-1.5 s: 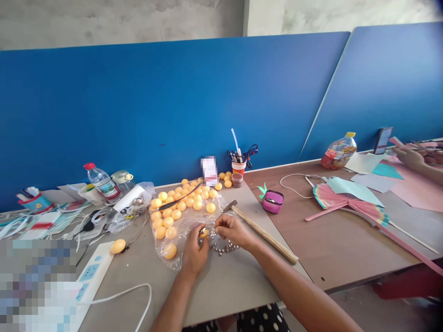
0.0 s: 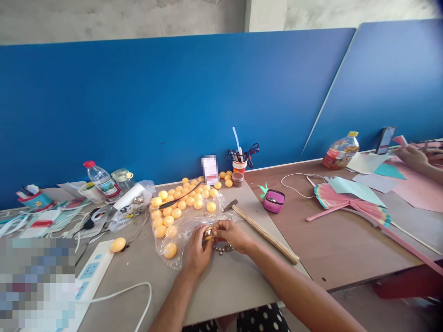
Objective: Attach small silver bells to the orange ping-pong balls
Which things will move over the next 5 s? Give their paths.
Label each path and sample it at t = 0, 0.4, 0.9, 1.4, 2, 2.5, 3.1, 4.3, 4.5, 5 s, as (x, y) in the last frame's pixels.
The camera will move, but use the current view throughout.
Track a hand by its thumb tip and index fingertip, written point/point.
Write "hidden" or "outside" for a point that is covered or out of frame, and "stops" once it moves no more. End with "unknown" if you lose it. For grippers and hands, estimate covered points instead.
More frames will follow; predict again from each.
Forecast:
wooden-handled hammer: (263, 231) (263, 231) (263, 231) (262, 230) (251, 224) (246, 234) (242, 235) (261, 230) stops
left hand: (208, 237)/(209, 226) (209, 237)/(211, 226) (208, 238)/(211, 227) (206, 235)/(204, 223) (203, 232)/(203, 221) (204, 233)/(200, 221) (203, 232)/(199, 222) (202, 231)/(206, 230) stops
right hand: (212, 235)/(214, 234) (212, 235)/(215, 233) (211, 234)/(215, 232) (241, 214)/(240, 211) (235, 210)/(232, 213) (227, 231)/(225, 231) (222, 230)/(223, 234) (241, 210)/(239, 207) (227, 224)/(222, 227) (219, 242)/(216, 245)

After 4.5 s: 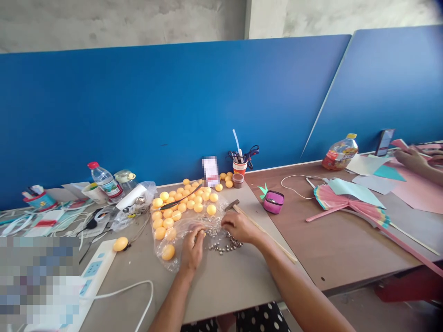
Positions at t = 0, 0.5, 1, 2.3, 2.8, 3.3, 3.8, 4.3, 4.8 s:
left hand: (202, 230)/(207, 229) (200, 230)/(206, 228) (205, 234)/(205, 224) (208, 236)/(207, 224) (208, 238)/(209, 226) (208, 239)/(210, 227) (206, 239)/(208, 227) (208, 239)/(210, 226) (206, 234)/(204, 224)
right hand: (228, 224)/(223, 227) (220, 242)/(216, 245) (221, 231)/(217, 231) (212, 234)/(213, 233) (216, 235)/(214, 234) (215, 235)/(216, 234) (215, 237)/(215, 235) (214, 234)/(216, 233) (239, 209)/(237, 209)

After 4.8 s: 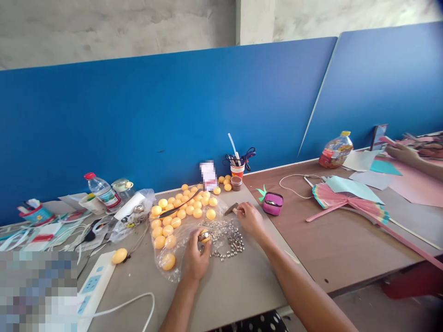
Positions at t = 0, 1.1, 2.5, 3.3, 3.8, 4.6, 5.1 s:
wooden-handled hammer: (262, 234) (245, 239) (266, 234) stops
left hand: (207, 241)/(204, 230) (205, 238)/(202, 228) (203, 239)/(205, 235) (200, 233)/(193, 224) (207, 237)/(202, 227) stops
right hand: (239, 213)/(237, 213) (231, 230)/(230, 237) (247, 215)/(246, 216) (226, 249)/(219, 244) (225, 246)/(222, 246) (228, 240)/(226, 241) (220, 228)/(222, 226)

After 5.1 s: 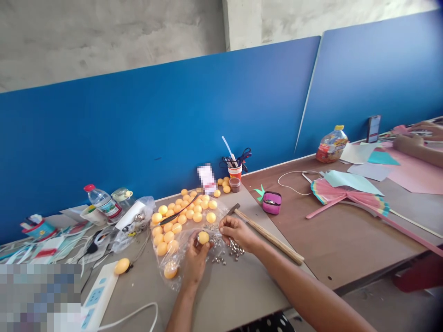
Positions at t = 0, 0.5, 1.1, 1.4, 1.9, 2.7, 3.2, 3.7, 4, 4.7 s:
small silver bell: (220, 230) (214, 239) (212, 239) (210, 238) (211, 241) (213, 242) (212, 242) (212, 242) (213, 242) hidden
left hand: (208, 240)/(201, 230) (207, 240)/(202, 231) (209, 242)/(204, 230) (210, 242)/(205, 231) (211, 244)/(206, 234) (213, 247)/(209, 234) (213, 247)/(208, 235) (209, 247)/(207, 235) (209, 247)/(208, 236) (208, 244)/(203, 232)
right hand: (219, 231)/(221, 229) (213, 240)/(215, 238) (212, 241)/(214, 240) (212, 243)/(213, 243) (215, 243)/(213, 243) (218, 245)/(218, 246) (218, 244)/(216, 243) (216, 243)/(216, 242) (217, 243)/(216, 242) (222, 226)/(222, 227)

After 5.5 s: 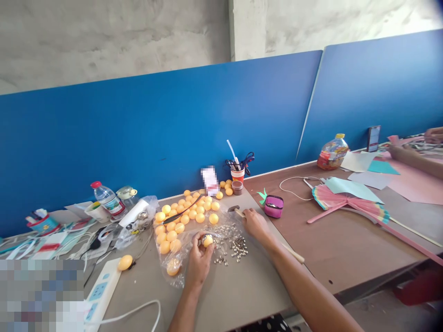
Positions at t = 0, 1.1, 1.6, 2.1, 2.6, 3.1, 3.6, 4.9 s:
wooden-handled hammer: (267, 235) (245, 241) (247, 235) (266, 233) (270, 234) stops
right hand: (247, 217)/(244, 217) (233, 234)/(226, 240) (233, 232)/(226, 238) (245, 217)/(241, 216) (251, 218)/(248, 217) (228, 240)/(223, 244) (224, 255)/(220, 258) (228, 254)/(221, 261)

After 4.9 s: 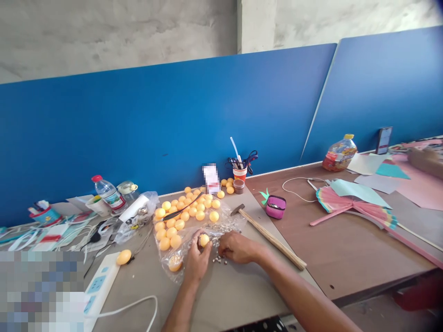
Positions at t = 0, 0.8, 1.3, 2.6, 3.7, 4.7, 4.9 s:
right hand: (227, 254)/(220, 260) (219, 236)/(220, 237) (217, 240)/(217, 238) (219, 242)/(218, 243) (217, 241)/(219, 244) (219, 232)/(220, 233) (217, 238)/(218, 237)

